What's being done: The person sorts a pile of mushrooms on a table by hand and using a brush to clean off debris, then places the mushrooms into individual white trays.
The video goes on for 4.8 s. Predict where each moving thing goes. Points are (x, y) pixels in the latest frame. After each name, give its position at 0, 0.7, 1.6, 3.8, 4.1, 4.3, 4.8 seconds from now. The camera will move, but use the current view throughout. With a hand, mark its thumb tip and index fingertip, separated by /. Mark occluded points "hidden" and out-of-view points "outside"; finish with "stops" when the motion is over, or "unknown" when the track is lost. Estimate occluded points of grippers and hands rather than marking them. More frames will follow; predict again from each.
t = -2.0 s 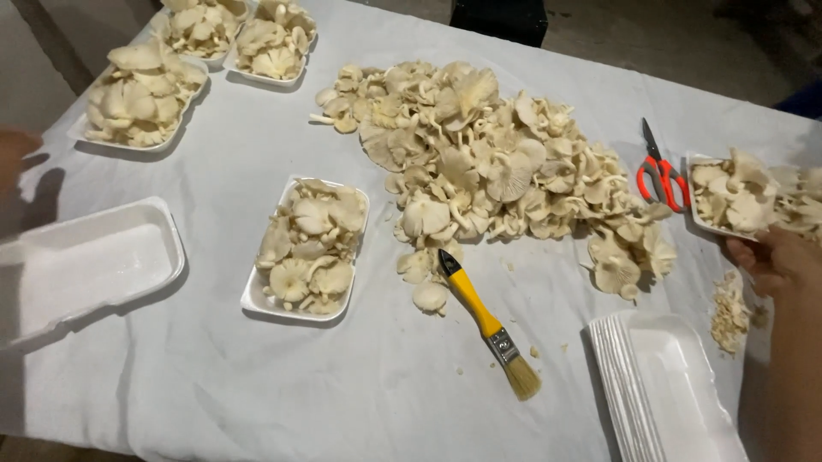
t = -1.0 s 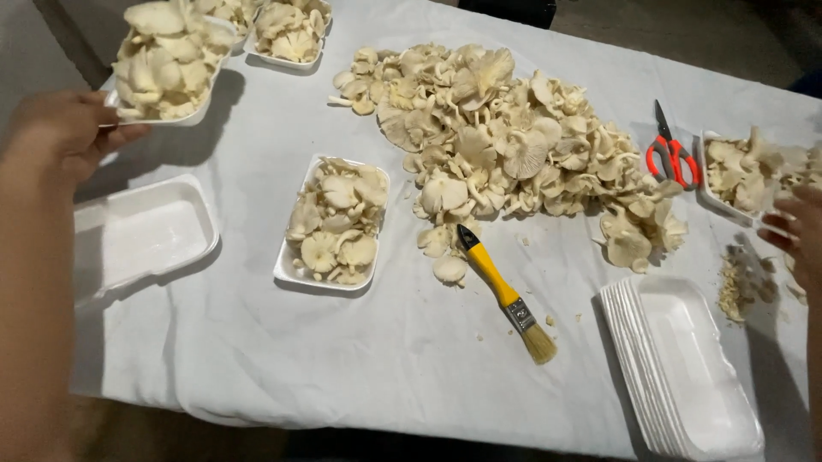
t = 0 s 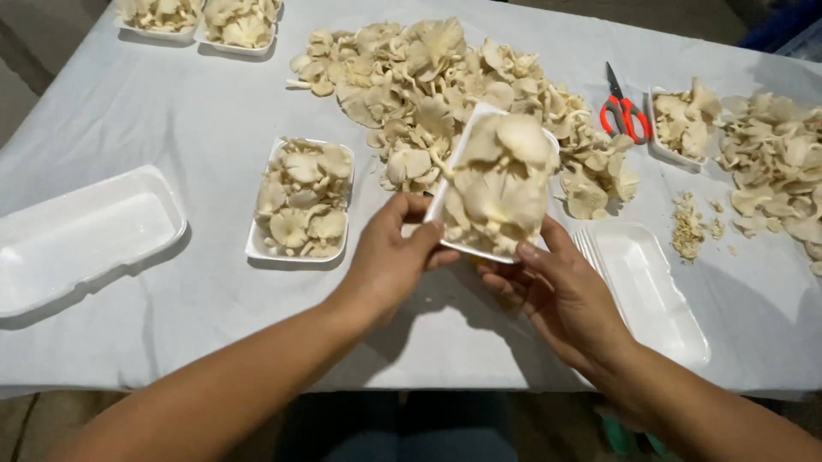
white foam tray of mushrooms: (498, 182) (526, 267) (754, 223) (729, 207) stops
white foam tray of mushrooms: (240, 22) (240, 22) (240, 22) (276, 28) (325, 52) (397, 113) (453, 219)
left hand: (441, 222)/(439, 221) (544, 190)/(542, 184) (421, 81)/(422, 70) (238, 64)/(233, 54) (270, 85)/(267, 80) (323, 153)/(331, 146) (381, 265)/(385, 249)
right hand: (519, 246)/(515, 214) (560, 342)/(558, 275) (765, 273)/(763, 242) unknown

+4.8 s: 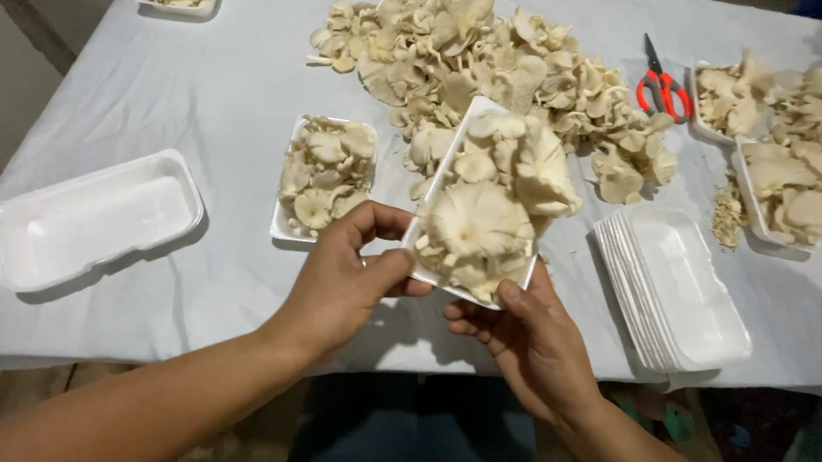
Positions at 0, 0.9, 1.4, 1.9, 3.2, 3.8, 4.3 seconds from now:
white foam tray of mushrooms: (491, 203) hidden hidden (421, 205) outside outside outside
white foam tray of mushrooms: (180, 5) (180, 5) outside (200, 21) (575, 115) (730, 169) (739, 180)
left hand: (415, 250)/(418, 233) (137, 18)/(147, 44) (157, 24)/(151, 24) (161, 57)/(165, 56) (487, 126)/(494, 114) (647, 167)/(653, 161) (659, 179)/(667, 169)

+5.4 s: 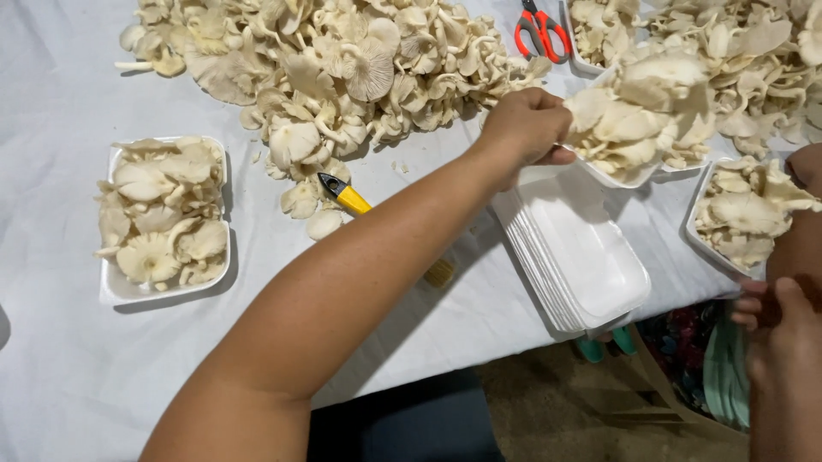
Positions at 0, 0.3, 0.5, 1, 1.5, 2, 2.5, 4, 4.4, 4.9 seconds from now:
white foam tray of mushrooms: (633, 118) (678, 124) (697, 142) (717, 167) (694, 214) (679, 216) (670, 213) (666, 225) (672, 222) (682, 225)
stack of empty white foam trays: (573, 250) (573, 250) (573, 250) (573, 250) (553, 243) (551, 242) (554, 242) (562, 243) (582, 232) (595, 208)
left hand: (566, 132)/(569, 120) (603, 137)/(605, 123) (627, 150)/(624, 135) (657, 205)/(635, 184) (630, 363)/(589, 295) (572, 314)/(577, 305) (551, 349)/(564, 296) (545, 308)/(567, 289) (573, 293)/(589, 273) (580, 272)/(607, 245)
right hand: (782, 281)/(763, 275) (728, 221)/(714, 198) (716, 190)/(694, 188) (707, 228)/(729, 198) (698, 264)/(719, 239) (691, 265)/(705, 242) (679, 268)/(690, 242) (728, 265)/(713, 272) (694, 272)/(694, 260) (711, 274)/(705, 270)

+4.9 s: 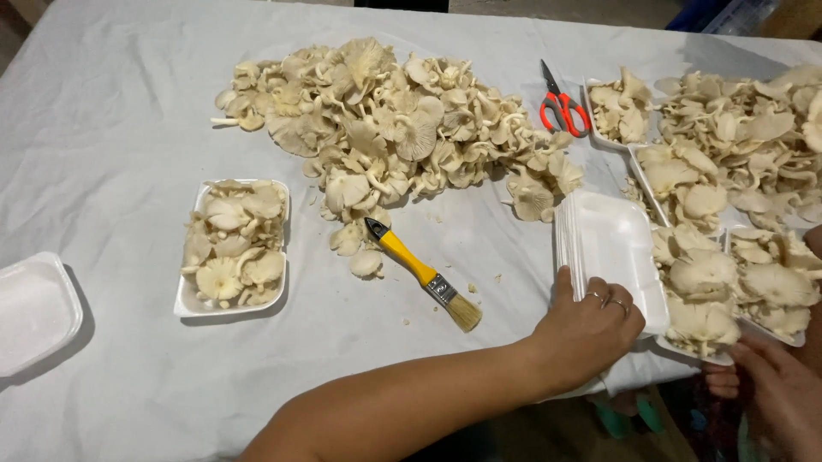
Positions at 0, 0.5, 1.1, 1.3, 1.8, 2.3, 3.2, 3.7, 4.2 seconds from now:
yellow-handled paintbrush: (423, 273) (423, 273) (419, 266) (437, 255) (420, 132) (440, 172) (427, 174) (445, 144) (403, 186)
left hand: (598, 328)/(624, 303) (547, 366)/(564, 343) (173, 265)/(164, 228) (181, 278)/(169, 225) (374, 264)/(385, 249) (503, 263)/(516, 245) (522, 188)/(533, 192) (511, 189)/(508, 184) (489, 194)/(486, 199)

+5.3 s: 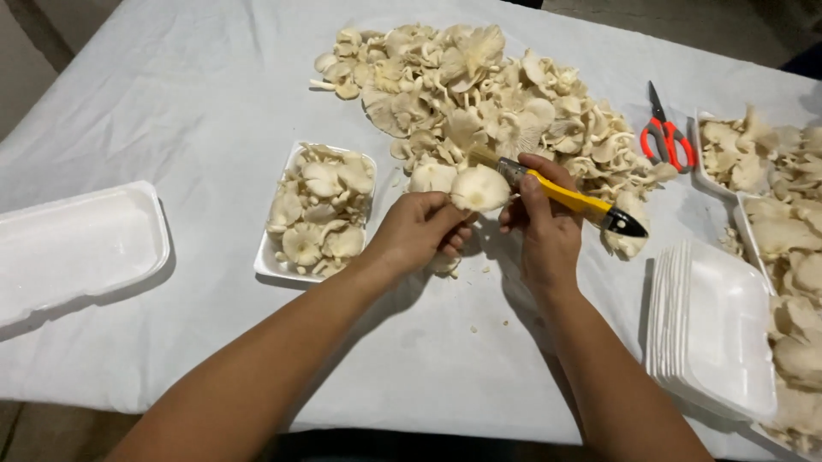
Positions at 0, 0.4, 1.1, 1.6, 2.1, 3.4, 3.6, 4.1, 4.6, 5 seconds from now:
yellow-handled paintbrush: (557, 194) (545, 206) (546, 198) (543, 199) (567, 190) (544, 199) (553, 191) (574, 184) (550, 190) (564, 169)
cream oyster mushroom: (479, 190) (474, 199) (452, 194) (450, 194) (449, 205) (450, 207) (450, 209) (445, 202) (445, 192) (442, 185)
left hand: (465, 212)/(469, 225) (456, 189)/(481, 191) (431, 171)/(456, 185) (419, 161)/(458, 178) (418, 160)/(468, 178) (417, 160)/(465, 190) (425, 163)/(466, 194) (427, 158)/(460, 185) (422, 160)/(453, 170) (403, 150)/(443, 167)
right hand: (527, 178)/(527, 162) (497, 187)/(513, 168) (515, 188)/(518, 181) (523, 188)/(519, 179) (548, 178)/(542, 170) (517, 190)/(514, 182) (520, 185)/(518, 176) (542, 172)/(542, 165) (518, 186)/(518, 173) (577, 168)/(564, 156)

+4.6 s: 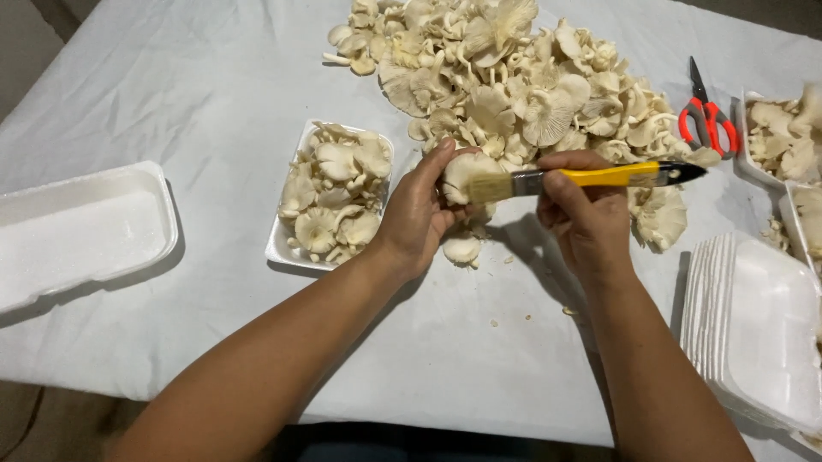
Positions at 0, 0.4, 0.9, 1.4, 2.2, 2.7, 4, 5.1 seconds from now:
yellow-handled paintbrush: (586, 178) (603, 155) (606, 166) (609, 171) (601, 167) (605, 166) (620, 160) (570, 179)
cream oyster mushroom: (471, 178) (468, 171) (460, 165) (462, 172) (469, 183) (472, 181) (474, 193) (483, 194)
left hand: (448, 143)/(479, 154) (428, 133)/(469, 151) (423, 134)/(454, 139) (429, 136)/(470, 145) (483, 198)/(489, 161) (484, 190)/(482, 159) (480, 202)/(491, 158) (452, 152)/(482, 149)
right hand: (550, 172)/(551, 159) (620, 155)/(603, 140) (615, 154)/(598, 158) (614, 158)/(595, 157) (606, 153)/(588, 151) (617, 151)/(595, 149) (630, 148)/(610, 145) (572, 164)/(554, 166)

